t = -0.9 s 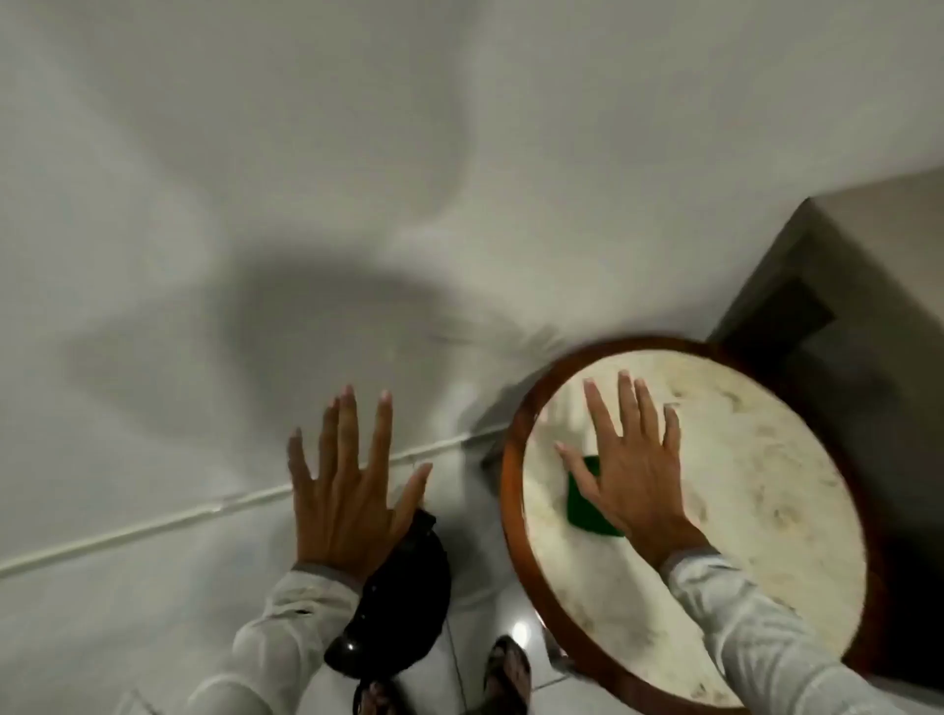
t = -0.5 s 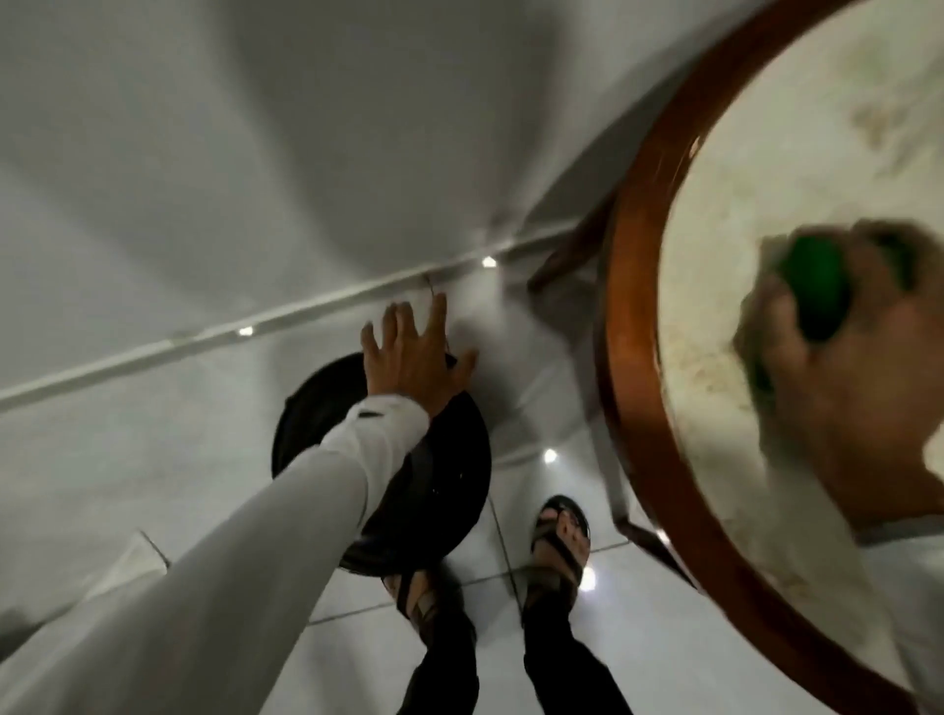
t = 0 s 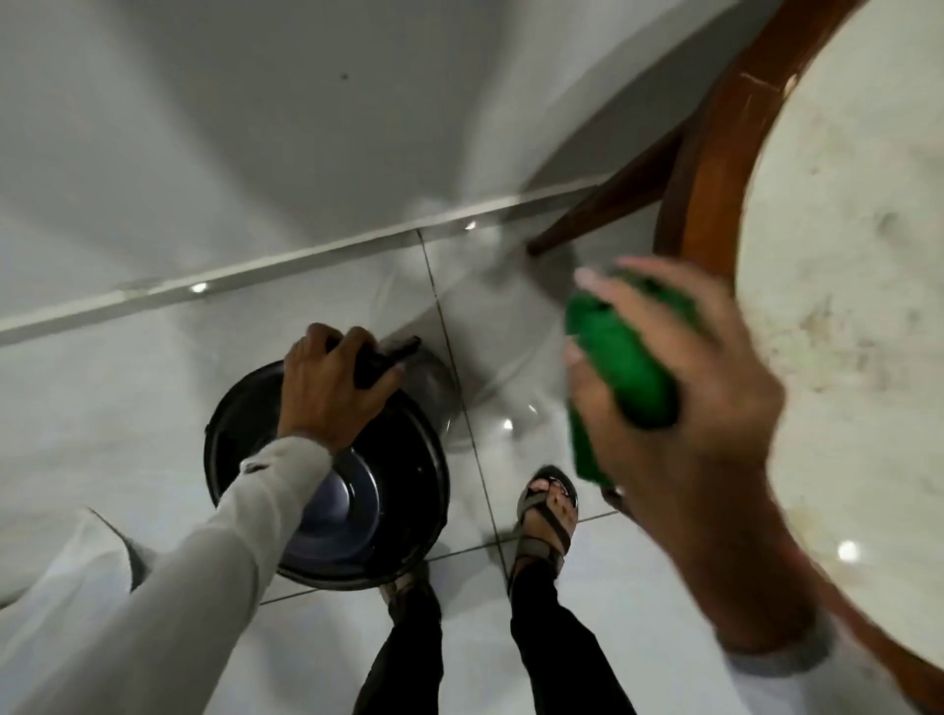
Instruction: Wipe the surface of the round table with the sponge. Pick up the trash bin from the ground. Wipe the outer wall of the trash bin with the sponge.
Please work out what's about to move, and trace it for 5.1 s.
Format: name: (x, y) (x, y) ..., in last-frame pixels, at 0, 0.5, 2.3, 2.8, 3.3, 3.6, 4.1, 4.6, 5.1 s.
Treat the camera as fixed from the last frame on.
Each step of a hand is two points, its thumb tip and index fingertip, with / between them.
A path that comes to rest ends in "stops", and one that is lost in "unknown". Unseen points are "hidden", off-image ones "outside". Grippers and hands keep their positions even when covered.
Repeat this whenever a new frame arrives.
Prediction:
green sponge: (627, 369) (301, 493) (403, 383) (439, 435) (363, 499) (441, 422) (441, 420) (430, 421) (391, 549)
black lidded trash bin: (336, 472) (265, 502) (306, 489) (311, 513) (315, 534) (319, 537) (314, 539) (328, 549) (324, 540)
left hand: (400, 367)/(367, 360) (197, 484)/(205, 489) (179, 480)/(198, 484) (339, 540)/(342, 523) (266, 535)/(227, 491) (286, 551)/(242, 499) (300, 539)/(248, 490) (343, 575)/(290, 506) (306, 533)/(284, 479)
right hand: (577, 346)/(591, 279) (261, 491)/(277, 473) (395, 375)/(401, 362) (439, 426)/(432, 398) (354, 527)/(336, 495) (435, 417)/(444, 408) (442, 415)/(446, 406) (425, 411)/(434, 417) (388, 571)/(357, 551)

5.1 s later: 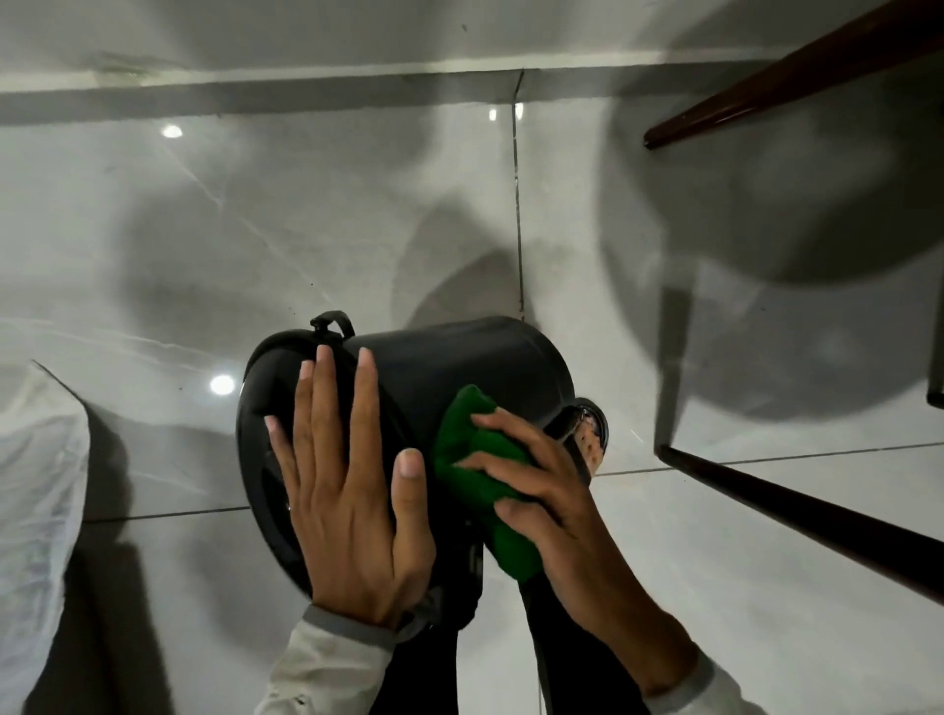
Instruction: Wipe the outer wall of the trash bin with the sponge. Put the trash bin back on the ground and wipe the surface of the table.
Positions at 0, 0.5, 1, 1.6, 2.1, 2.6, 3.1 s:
green sponge: (484, 475) (488, 335) (585, 417) (437, 400) (502, 344) (544, 299) (685, 101)
black lidded trash bin: (406, 450) (417, 472) (453, 469) (426, 449) (420, 434) (444, 428) (478, 331)
left hand: (405, 435)/(358, 354) (412, 493)/(359, 405) (532, 478)/(491, 398) (380, 423)/(335, 359) (363, 396)/(328, 334) (511, 336)/(479, 378) (513, 106)/(417, 172)
right hand: (496, 504)/(450, 471) (494, 320)/(485, 329) (591, 416)/(576, 413) (448, 443)/(412, 408) (497, 348)/(488, 322) (549, 272)/(541, 274) (728, 50)/(703, 45)

